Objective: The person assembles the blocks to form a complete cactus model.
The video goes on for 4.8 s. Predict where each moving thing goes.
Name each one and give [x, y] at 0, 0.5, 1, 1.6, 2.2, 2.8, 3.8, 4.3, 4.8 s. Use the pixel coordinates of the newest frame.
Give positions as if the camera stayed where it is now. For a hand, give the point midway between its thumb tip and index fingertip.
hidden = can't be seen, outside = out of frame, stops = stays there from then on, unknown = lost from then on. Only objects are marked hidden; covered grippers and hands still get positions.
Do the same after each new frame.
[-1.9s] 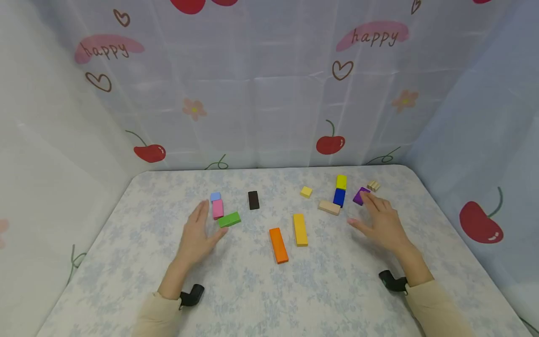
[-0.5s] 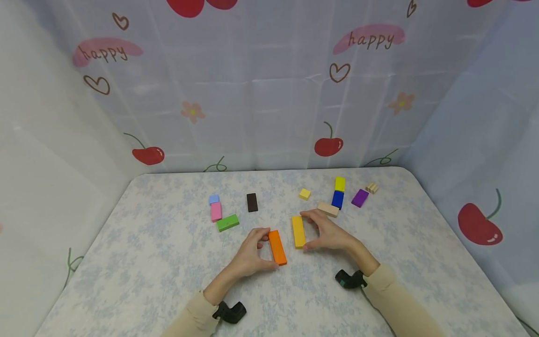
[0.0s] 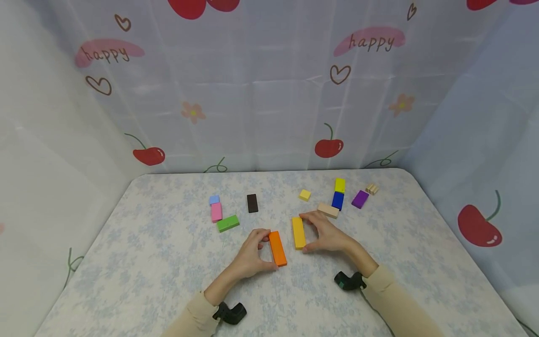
long orange block: [278, 248] [278, 249] [287, 267] [289, 281] stops
long golden yellow block: [298, 232] [298, 232] [295, 229] [284, 238] stops
left hand: [278, 248] [278, 249] [287, 267] [288, 282] [289, 281] [289, 280] [288, 271] [289, 262] unknown
right hand: [302, 232] [301, 232] [297, 228] [287, 237] [288, 235] [288, 239] [288, 237] [289, 235] [291, 227]

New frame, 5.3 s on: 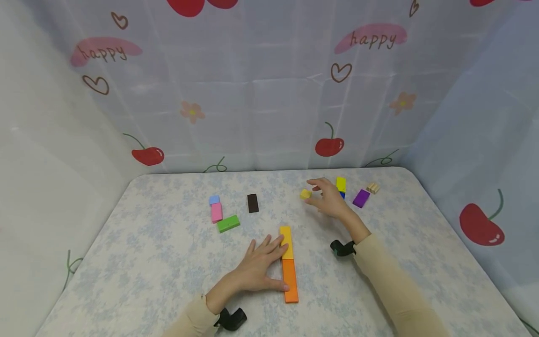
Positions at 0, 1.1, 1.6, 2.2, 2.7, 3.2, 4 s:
small pale yellow block: [306, 195] [306, 194] [303, 194] [290, 210] [285, 219] stops
right hand: [308, 191] [309, 194] [307, 194] [294, 209] [290, 217] [289, 221] [288, 221]

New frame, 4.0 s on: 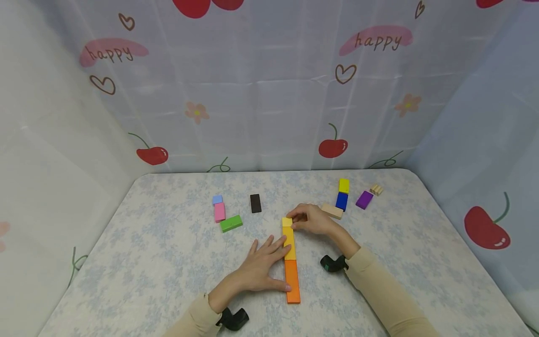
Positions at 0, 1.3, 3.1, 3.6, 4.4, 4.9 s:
natural wood rectangular block: [332, 212] [332, 212] [332, 212] [328, 213] [311, 226] [306, 233]
right hand: [291, 222] [338, 212] [343, 214] [340, 215] [321, 227] [317, 234]

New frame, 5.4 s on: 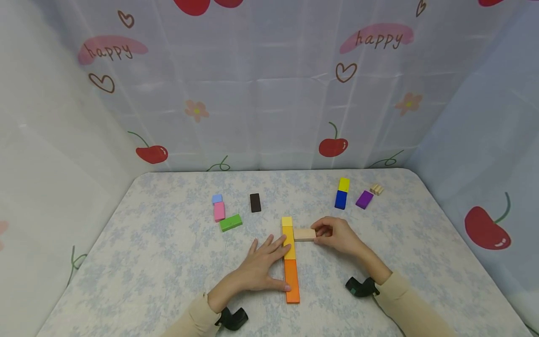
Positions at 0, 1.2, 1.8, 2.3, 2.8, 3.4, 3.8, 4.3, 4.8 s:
dark blue block: [341, 199] [341, 199] [341, 199] [339, 199] [337, 199] [336, 198] [336, 199] [327, 204] [319, 209]
right hand: [315, 235] [336, 210] [345, 199] [344, 199] [343, 199] [343, 199] [342, 200] [333, 204] [326, 209]

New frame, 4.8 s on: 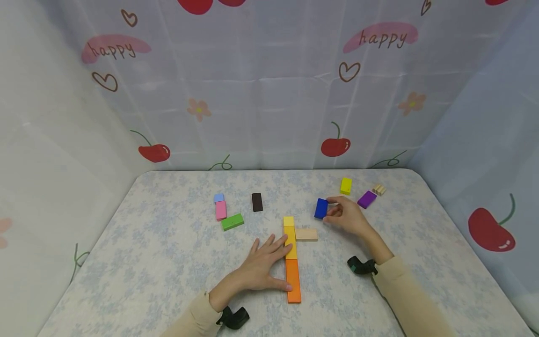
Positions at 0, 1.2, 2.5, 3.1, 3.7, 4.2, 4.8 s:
dark blue block: [321, 209] [315, 217] stops
right hand: [327, 210] [321, 219] [318, 220] [318, 220] [328, 209] [348, 182] [350, 183]

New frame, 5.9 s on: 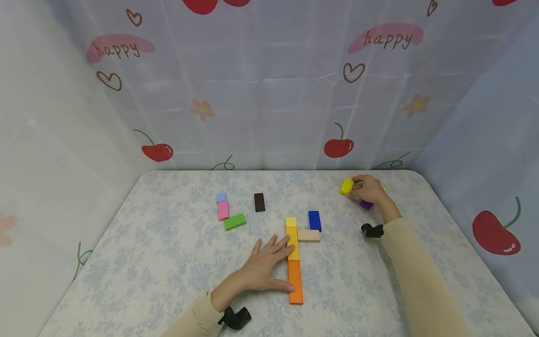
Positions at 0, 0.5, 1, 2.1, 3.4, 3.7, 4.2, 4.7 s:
short bright yellow block: [347, 186] [335, 187] [322, 194] [313, 202] stops
right hand: [352, 186] [340, 188] [327, 193] [317, 202] [318, 202] [319, 199] [318, 208] [314, 222]

